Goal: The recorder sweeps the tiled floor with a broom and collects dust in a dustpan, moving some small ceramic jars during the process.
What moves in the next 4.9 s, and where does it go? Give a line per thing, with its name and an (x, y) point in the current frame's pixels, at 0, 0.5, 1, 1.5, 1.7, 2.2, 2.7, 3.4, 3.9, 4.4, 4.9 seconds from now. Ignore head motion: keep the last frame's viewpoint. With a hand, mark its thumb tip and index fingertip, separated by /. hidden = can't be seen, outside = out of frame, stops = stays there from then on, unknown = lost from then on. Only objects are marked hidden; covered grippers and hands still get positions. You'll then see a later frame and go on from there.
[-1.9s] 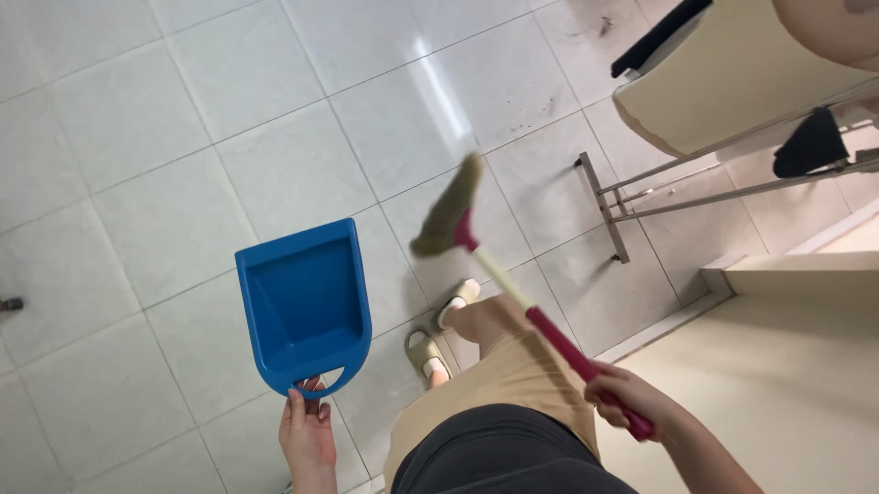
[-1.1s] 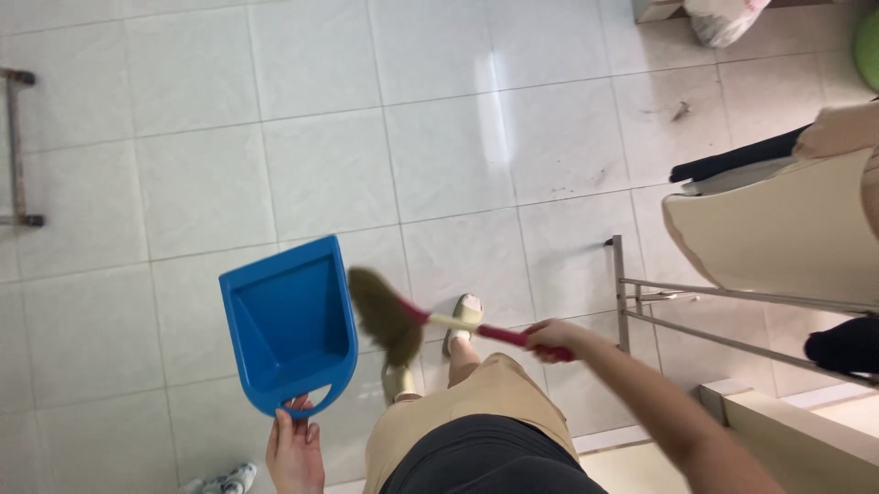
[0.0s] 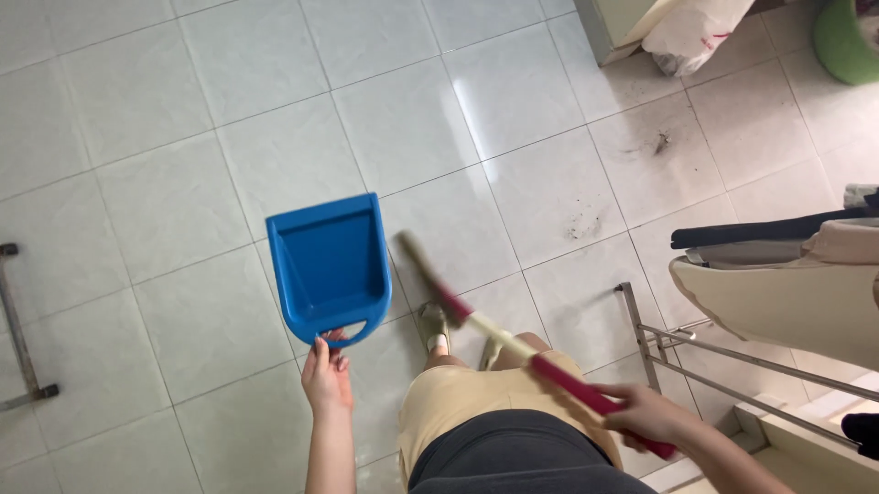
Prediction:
blue plastic dustpan: (330, 268) (384, 176) (464, 126) (499, 37) outside outside outside (668, 5) outside outside (708, 139)
grass broom with pink and cream handle: (497, 333) (442, 266) (680, 148) (611, 93) (525, 80) (609, 71) (678, 95) (504, 279) (683, 117) (750, 89) (715, 202)
left hand: (317, 340)/(328, 330) (368, 252)/(380, 246) (437, 184)/(446, 184) (461, 78)/(470, 83) (463, 16)/(470, 24) outside/(463, 2) outside outside outside outside (655, 134)/(649, 148)
right hand: (607, 426)/(593, 388) (496, 295)/(485, 286) (700, 202)/(697, 200) (666, 176)/(654, 173) (570, 134)/(557, 135) (641, 123)/(633, 127) (656, 161)/(665, 168) (479, 290)/(477, 292) (653, 149)/(652, 153) (695, 131)/(695, 133) (665, 250)/(656, 244)

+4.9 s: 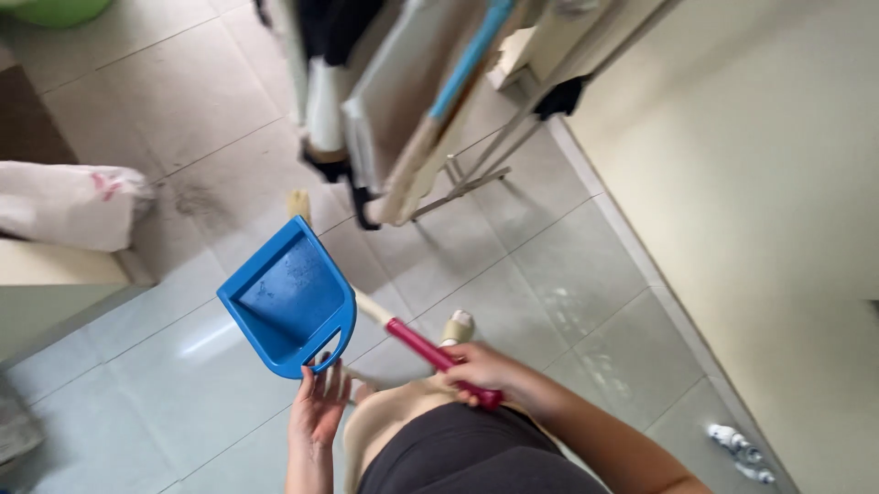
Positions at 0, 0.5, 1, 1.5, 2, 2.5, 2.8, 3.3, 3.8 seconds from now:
blue plastic dustpan: (290, 296) (371, 270) (345, 283) (332, 275) (318, 293) (302, 313) (308, 295) (287, 258) (275, 246)
grass broom with pink and cream handle: (374, 309) (372, 339) (370, 338) (304, 352) (284, 370) (260, 390) (266, 372) (224, 333) (206, 309)
metal clothes rack with hanging laundry: (398, 103) (398, 103) (387, 34) (487, 85) (535, 210) outside outside (580, 212) (592, 303)
left hand: (301, 368)/(314, 360) (364, 312)/(373, 316) (334, 344)/(348, 339) (300, 318)/(315, 322) unknown
right hand: (447, 379)/(434, 366) (482, 268)/(482, 267) (591, 14)/(584, 41) (742, 151)/(722, 183) (860, 367)/(855, 359) outside outside outside (673, 175)/(698, 179)

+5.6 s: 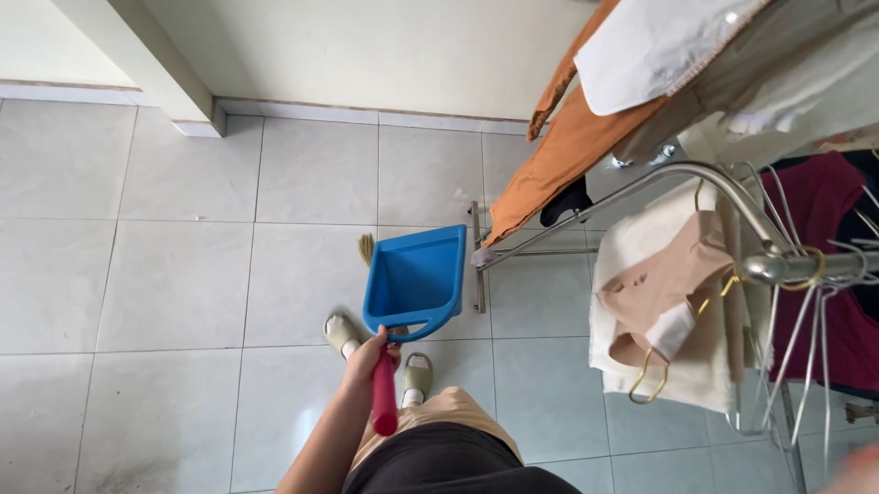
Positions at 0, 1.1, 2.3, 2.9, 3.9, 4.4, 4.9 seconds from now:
blue plastic dustpan: (415, 281) (188, 208) (168, 267) (176, 304) (217, 321) (220, 389) (241, 395)
grass broom with pink and cream handle: (383, 370) (479, 141) (236, 154) (239, 88) (351, 106) (172, 244) (29, 322)
left hand: (381, 325)/(390, 334) (177, 257)/(191, 257) (186, 315)/(201, 308) (215, 331)/(225, 324) (241, 347)/(248, 344) (264, 403)/(266, 397) (283, 405)/(284, 399)

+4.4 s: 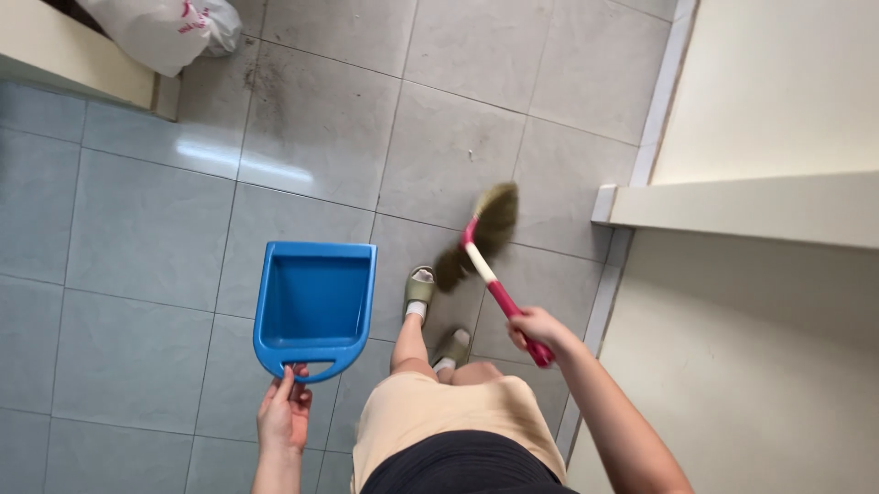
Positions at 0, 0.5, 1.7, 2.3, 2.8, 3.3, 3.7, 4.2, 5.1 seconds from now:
blue plastic dustpan: (316, 307) (307, 315) (420, 202) (336, 145) (251, 150) (257, 206) (244, 198) (271, 251) (292, 299)
grass broom with pink and cream handle: (479, 262) (426, 147) (533, 65) (533, 119) (533, 157) outside outside (371, 164) outside
left hand: (287, 369)/(295, 362) (283, 373)/(290, 367) (419, 273)/(422, 267) (337, 212)/(339, 206) (254, 217)/(257, 213) (272, 269)/(275, 264) (272, 260)/(273, 254) (331, 291)/(327, 285) (356, 324)/(352, 318)
right hand: (509, 325)/(511, 328) (478, 230)/(474, 222) (581, 120)/(576, 121) unknown

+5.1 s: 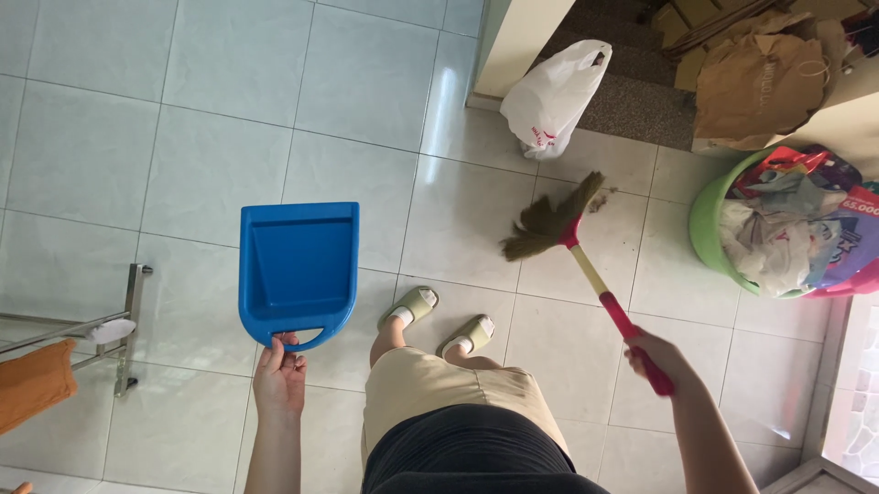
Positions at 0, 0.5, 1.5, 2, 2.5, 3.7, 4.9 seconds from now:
blue plastic dustpan: (298, 273) (310, 259) (321, 237) (366, 230) (419, 270) (345, 197) (419, 213)
grass broom with pink and cream handle: (588, 270) (393, 277) (545, 256) (511, 328) (412, 371) (406, 311) (591, 333)
left hand: (274, 339)/(281, 332) (282, 327)/(290, 318) (276, 305)/(287, 296) (321, 294)/(329, 285) (371, 337)/(379, 330) (298, 263)/(309, 260) (360, 257)/(371, 252)
right hand: (628, 341)/(623, 330) (455, 338)/(447, 317) (571, 317)/(569, 323) (569, 449)/(558, 436) (448, 408)/(440, 395) (466, 367)/(457, 356) (578, 416)/(588, 406)

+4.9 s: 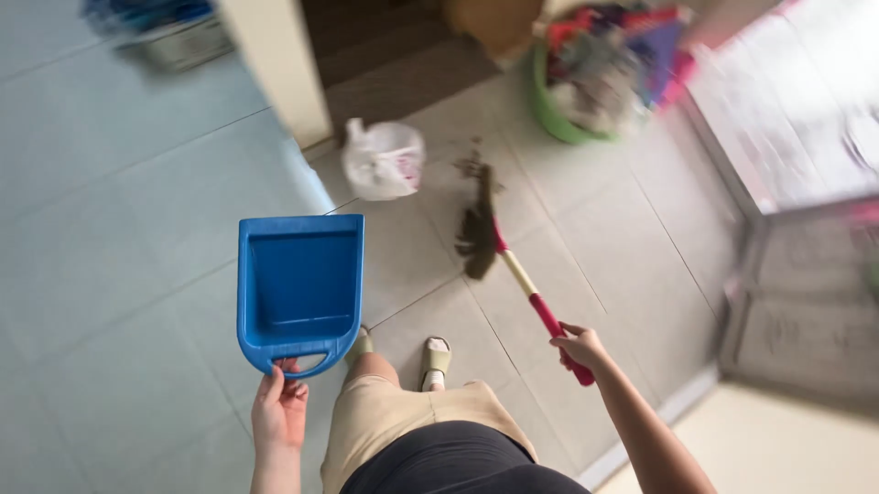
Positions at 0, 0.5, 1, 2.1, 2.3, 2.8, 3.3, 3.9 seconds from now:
blue plastic dustpan: (301, 291) (458, 265) (511, 346) (468, 489) (465, 458) (420, 374) (444, 287) (380, 231)
grass broom with pink and cream handle: (518, 272) outside outside outside outside (457, 481) outside (473, 359)
left hand: (276, 365)/(284, 353) (389, 277)/(397, 277) (449, 323)/(454, 328) (414, 457)/(418, 464) (402, 435)/(407, 440) (350, 366)/(357, 372) (374, 295)/(380, 297) (313, 243)/(322, 244)
right hand: (554, 343)/(559, 328) outside outside outside outside outside outside (447, 412)/(442, 418)

